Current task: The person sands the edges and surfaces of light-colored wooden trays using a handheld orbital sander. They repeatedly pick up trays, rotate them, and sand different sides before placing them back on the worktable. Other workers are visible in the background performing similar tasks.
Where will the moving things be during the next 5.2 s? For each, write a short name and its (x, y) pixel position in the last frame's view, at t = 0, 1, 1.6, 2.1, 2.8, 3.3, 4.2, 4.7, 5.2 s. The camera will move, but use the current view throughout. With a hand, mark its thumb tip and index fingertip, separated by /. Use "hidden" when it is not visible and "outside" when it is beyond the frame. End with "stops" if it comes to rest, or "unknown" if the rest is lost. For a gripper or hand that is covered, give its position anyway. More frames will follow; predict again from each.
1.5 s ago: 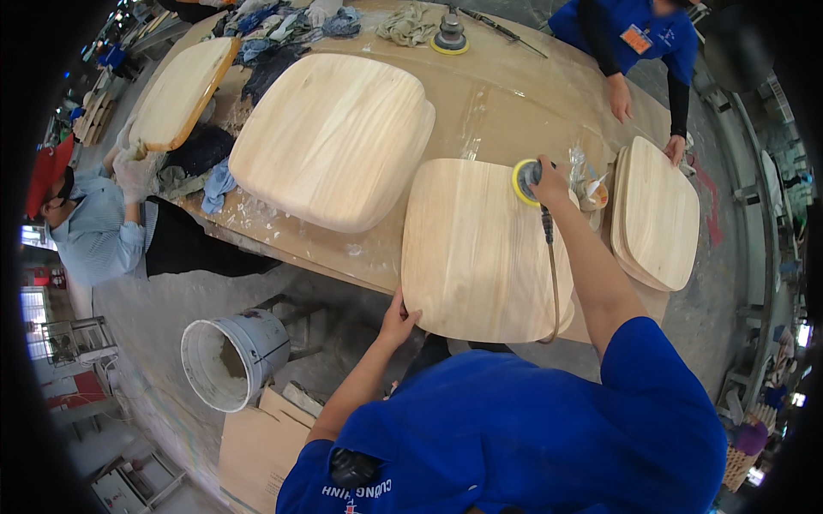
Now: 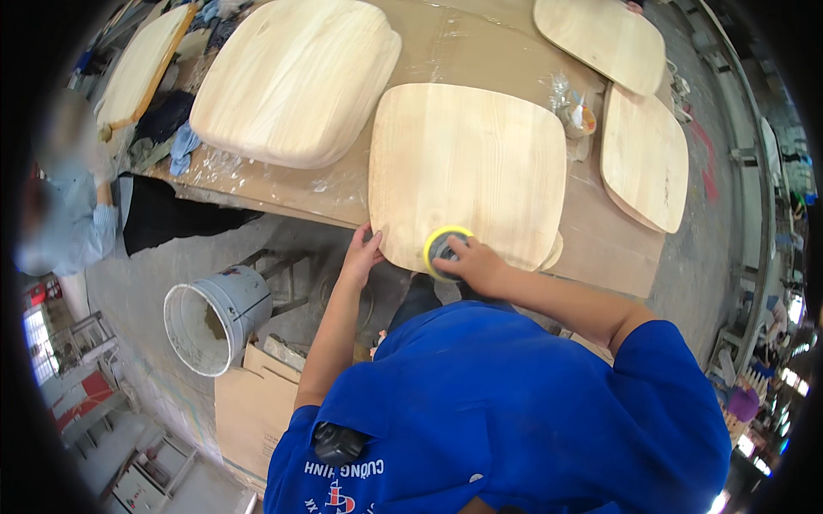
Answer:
orbital sander with yellow pad: (447, 252) (511, 173) (501, 144) (497, 182) (512, 266) (481, 180) (583, 235) (582, 210) (581, 209)
light rounded wooden tray: (467, 177) hidden hidden (502, 194) (513, 185) (539, 187) (556, 197) (532, 195) (576, 228)
right hand: (461, 268)/(435, 262) (521, 188)/(512, 158) (508, 161)/(505, 129) (508, 199)/(497, 170) (522, 283)/(504, 269) (487, 204)/(502, 162) (585, 245)/(602, 221) (570, 226)/(582, 208) (543, 215)/(549, 217)

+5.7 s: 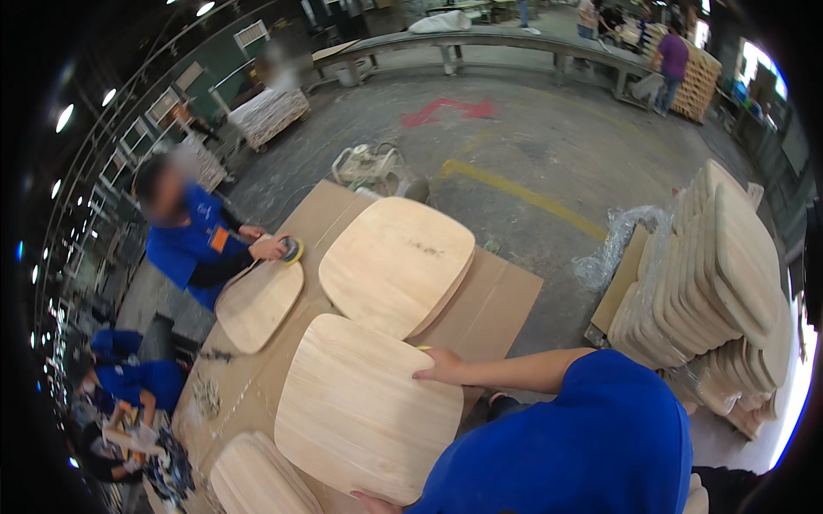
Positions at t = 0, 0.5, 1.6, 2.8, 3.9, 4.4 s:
light rounded wooden tray: (368, 407) (416, 279) (384, 276) stops
light rounded wooden tray: hidden hidden outside outside outside (313, 495)
left hand: (357, 478)/(366, 469) (377, 350)/(374, 353) outside (698, 510)/(707, 497) unknown
right hand: (412, 374)/(418, 357) (472, 259)/(483, 257) (492, 513)/outside outside outside (367, 427)/(357, 416)

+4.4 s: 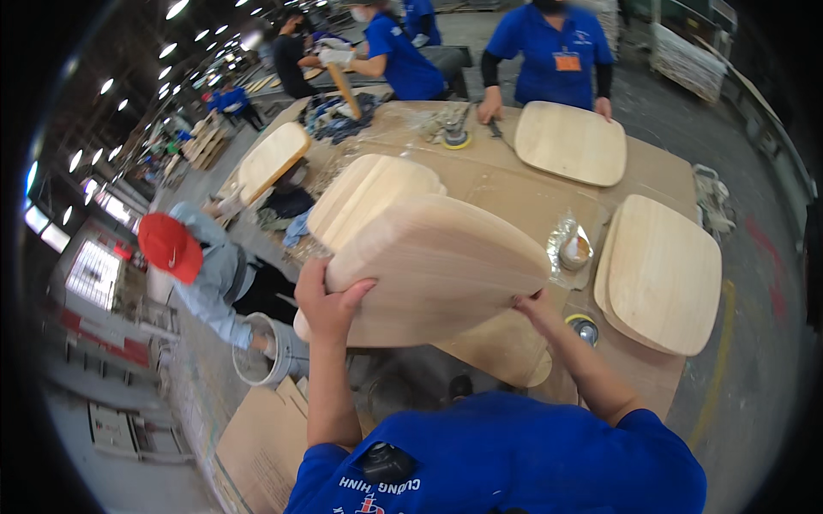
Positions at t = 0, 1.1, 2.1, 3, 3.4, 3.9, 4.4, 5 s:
light rounded wooden tray: (431, 272) (446, 299) (467, 298) (480, 313) stops
left hand: (373, 283)/(332, 270) (341, 259)/(351, 268) (355, 242)/(366, 247) (425, 347)/(413, 323) (514, 377)/(527, 348) (481, 331)/(482, 302) (535, 299)/(538, 273) (439, 333)/(431, 307)
right hand: (510, 300)/(516, 286) (509, 330)/(553, 307) (545, 345)/(567, 330) (548, 388)/(555, 365) (578, 348)/(596, 321) (581, 349)/(597, 322) (582, 349)/(598, 321) (536, 377)/(553, 352)

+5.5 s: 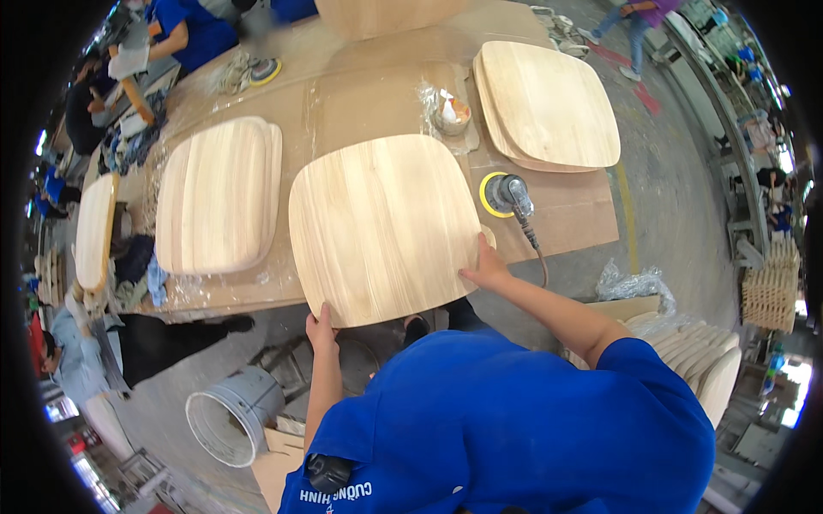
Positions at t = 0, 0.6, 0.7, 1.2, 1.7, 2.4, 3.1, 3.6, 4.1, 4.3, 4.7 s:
light rounded wooden tray: (385, 229) (390, 227) (394, 222) (536, 147) (558, 99) (384, 15) stops
light rounded wooden tray: hidden hidden hidden hidden hidden outside outside outside outside outside (324, 370)
left hand: (322, 304)/(318, 305) (303, 280)/(317, 286) (313, 280)/(321, 283) (455, 170)/(446, 168) (511, 109)/(496, 105) outside outside outside outside outside (244, 491)/(234, 464)
right hand: (462, 273)/(484, 235) (462, 248)/(473, 238) (470, 243)/(482, 233) (600, 188)/(595, 189) (616, 119)/(620, 117) (420, 397)/(407, 395) (420, 501)/(406, 488) (420, 493)/(406, 484) (415, 501)/(381, 497) outside/(379, 510) (446, 252)/(437, 221)

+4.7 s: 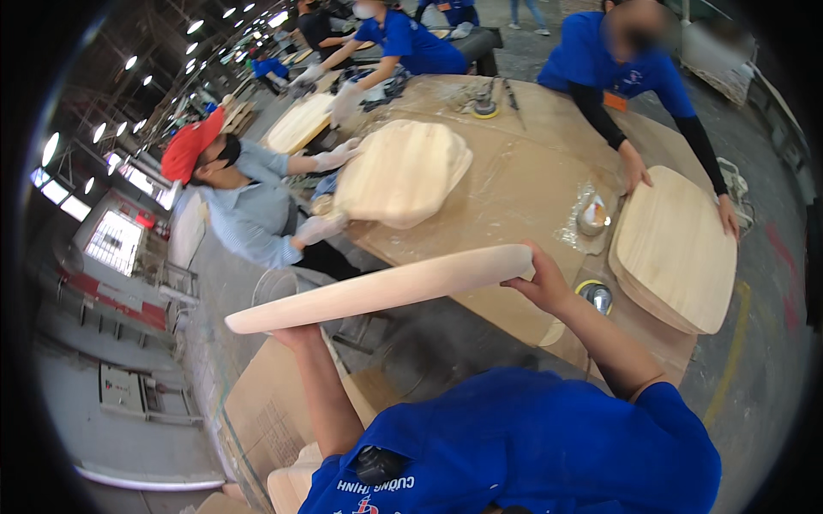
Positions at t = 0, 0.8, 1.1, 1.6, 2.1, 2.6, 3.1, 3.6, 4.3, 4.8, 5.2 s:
light rounded wooden tray: (382, 288) (477, 217) (473, 203) (465, 240) (490, 246) (507, 270) stops
left hand: (262, 311)/(277, 294) (368, 177)/(375, 197) (416, 171)/(419, 182) (384, 197)/(398, 193) (393, 219)/(413, 202) (431, 287)/(427, 269) (532, 328)/(551, 305) (507, 279)/(509, 251) (573, 315)/(582, 288) (492, 313)/(487, 283) (484, 304)/(467, 279)
right hand: (502, 283)/(506, 257) (527, 251)/(542, 235) (509, 242)/(554, 200) (571, 257)/(565, 258) (579, 297)/(599, 278) (551, 331)/(563, 326) (592, 305)/(601, 290) (587, 319)/(599, 292) (587, 319)/(597, 291) (592, 316)/(598, 289) (595, 313)/(601, 288)

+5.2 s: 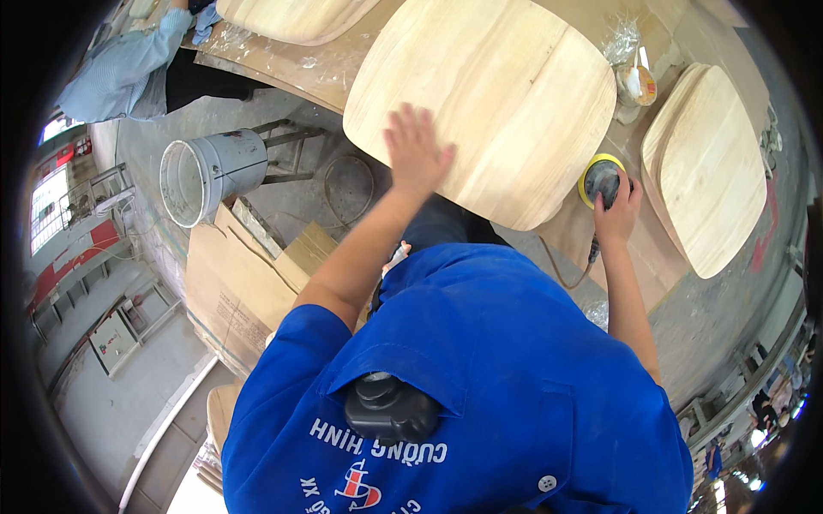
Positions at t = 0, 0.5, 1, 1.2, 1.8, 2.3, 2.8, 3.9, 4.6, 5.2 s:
orbital sander with yellow pad: (602, 181) (604, 183) (606, 187) (616, 180) (429, 55) (441, 49) (444, 66) outside (359, 121) (476, 13)
light rounded wooden tray: (481, 108) (481, 108) (481, 108) (481, 108) (485, 98) (483, 97) (480, 96) (465, 95) (465, 85) (475, 87)
left hand: (449, 145)/(423, 110) (440, 110)/(412, 71) (465, 83)/(442, 44) (421, 45)/(399, 17) (369, 121)/(358, 98) unknown
right hand: (602, 195)/(619, 169) (601, 195)/(623, 172) (605, 204)/(631, 181) (613, 201)/(637, 165) (446, 67)/(418, 42) (454, 73)/(428, 35) (459, 91)/(429, 55) outside (365, 136)/(335, 132) (487, 21)/outside

